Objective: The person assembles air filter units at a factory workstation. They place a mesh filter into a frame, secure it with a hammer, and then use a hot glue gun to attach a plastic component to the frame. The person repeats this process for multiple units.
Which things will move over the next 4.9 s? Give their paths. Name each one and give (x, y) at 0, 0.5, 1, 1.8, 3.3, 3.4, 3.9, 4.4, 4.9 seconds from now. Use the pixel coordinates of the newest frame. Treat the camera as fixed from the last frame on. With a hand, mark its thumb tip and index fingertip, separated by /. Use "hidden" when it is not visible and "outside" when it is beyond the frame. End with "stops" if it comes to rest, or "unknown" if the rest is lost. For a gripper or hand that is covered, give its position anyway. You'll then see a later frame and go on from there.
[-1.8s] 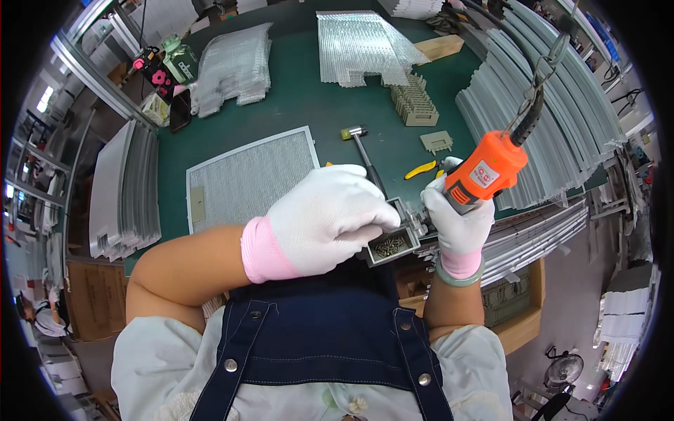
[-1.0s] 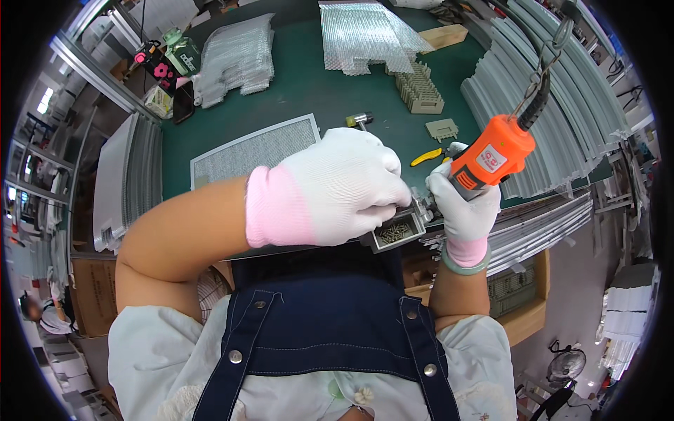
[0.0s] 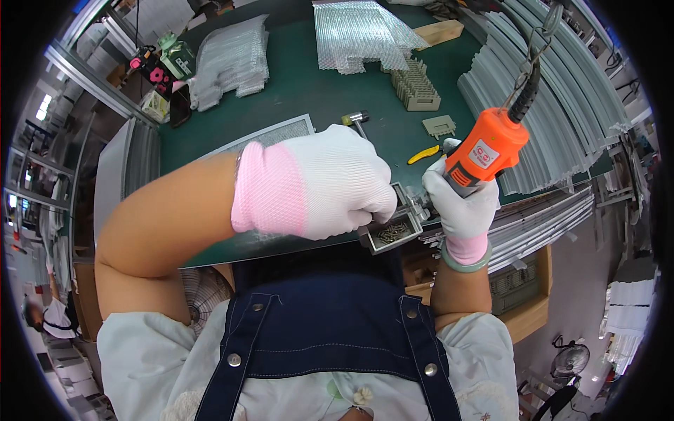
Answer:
orange electric screwdriver with screw feeder: (468, 169) (463, 176) (461, 191) (439, 211) (450, 208) (451, 209) (452, 208) (426, 218) (433, 213)
left hand: (360, 215)/(366, 214) (359, 233)/(360, 227) (359, 255)/(362, 248) (351, 272)/(350, 269) (344, 297)/(368, 271) (346, 296)/(364, 271) (359, 303)/(371, 273) (348, 297)/(357, 274) (380, 286)/(400, 211)
right hand: (429, 176)/(447, 145) (420, 185)/(436, 154) (419, 198)/(435, 170) (400, 224)/(412, 184) (410, 218)/(421, 179) (411, 218)/(421, 179) (413, 216)/(423, 180) (396, 227)/(403, 192) (395, 224)/(404, 190)

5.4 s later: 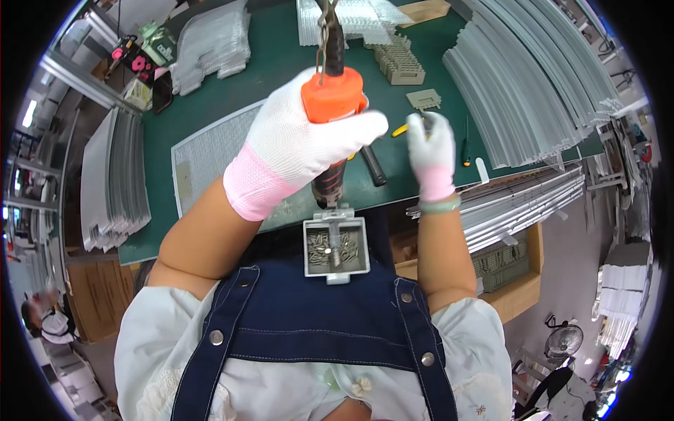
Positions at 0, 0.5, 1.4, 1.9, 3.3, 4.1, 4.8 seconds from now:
orange electric screwdriver with screw feeder: (331, 153) (266, 144) (306, 108) (329, 105) (329, 51) (274, 128) (303, 119)
yellow-handled cutting pliers: (411, 127) (424, 137) (352, 182) (339, 163) (424, 150) (415, 159) (415, 159)
left hand: (366, 128)/(355, 105) (298, 119)/(265, 85) (325, 100)/(293, 63) (332, 105)/(307, 69) (355, 60)/(348, 37) (292, 132)/(292, 86) (323, 137)/(320, 88)
right hand: (394, 125)/(415, 114) (414, 146)/(438, 137) (398, 196)/(362, 163) (391, 169)/(364, 151) (419, 151)/(435, 131) (359, 183)/(360, 178) (361, 264)/(343, 246)

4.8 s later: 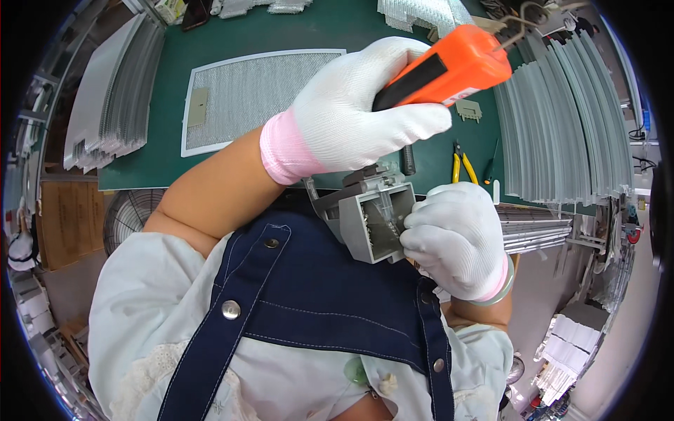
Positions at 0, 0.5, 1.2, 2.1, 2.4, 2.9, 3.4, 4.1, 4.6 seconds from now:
orange electric screwdriver with screw feeder: (411, 93) (424, 84) (501, 146) (485, 177) (479, 178) (466, 171) (460, 161) (451, 171) (457, 165)
left hand: (431, 121)/(437, 71) (455, 115)/(455, 74) (451, 208)/(476, 139) (405, 275)/(455, 208) (412, 265)/(456, 209) (400, 257)/(445, 205) (402, 248)/(440, 197) (406, 245)/(435, 199) (408, 253)/(439, 194)
right hand: (412, 257)/(409, 236) (460, 220)/(476, 156) (511, 127)/(508, 102) (486, 151)/(486, 140) (481, 156)/(485, 143) (467, 155)/(468, 145) (464, 146)/(461, 137) (451, 153)/(450, 143) (464, 153)/(454, 138)

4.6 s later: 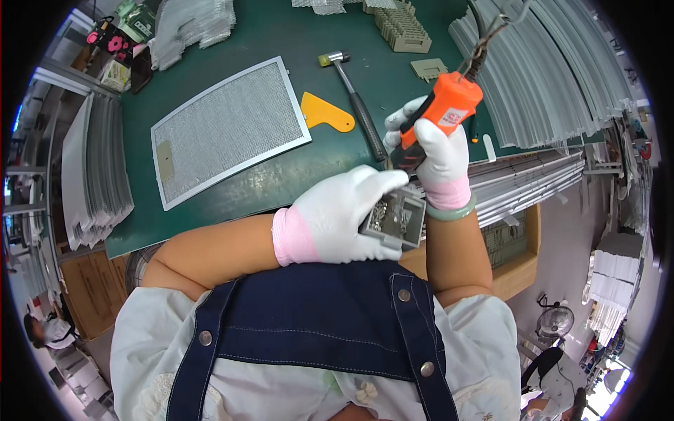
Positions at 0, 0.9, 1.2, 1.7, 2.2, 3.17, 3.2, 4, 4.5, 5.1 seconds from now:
orange electric screwdriver with screw feeder: (416, 137) (398, 131) (412, 138) (411, 139) (405, 135) (411, 132) (413, 134) (413, 133) (423, 142) (424, 144)
left hand: (390, 249)/(404, 176) (370, 257)/(379, 175) (385, 260)/(395, 184) (383, 261)/(394, 187) (381, 260)/(390, 180) (383, 254)/(392, 176) (384, 255)/(394, 176) (384, 253)/(395, 177) (394, 261)/(405, 185) (389, 255)/(403, 183)
right hand: (418, 120)/(407, 107) (429, 153)/(428, 144) (406, 257)/(399, 241) (404, 260)/(393, 244) (431, 225)/(419, 199) (382, 71)/(386, 70) (382, 71)/(386, 70) (396, 78)/(399, 79) (405, 240)/(404, 234) (413, 92)/(413, 82)

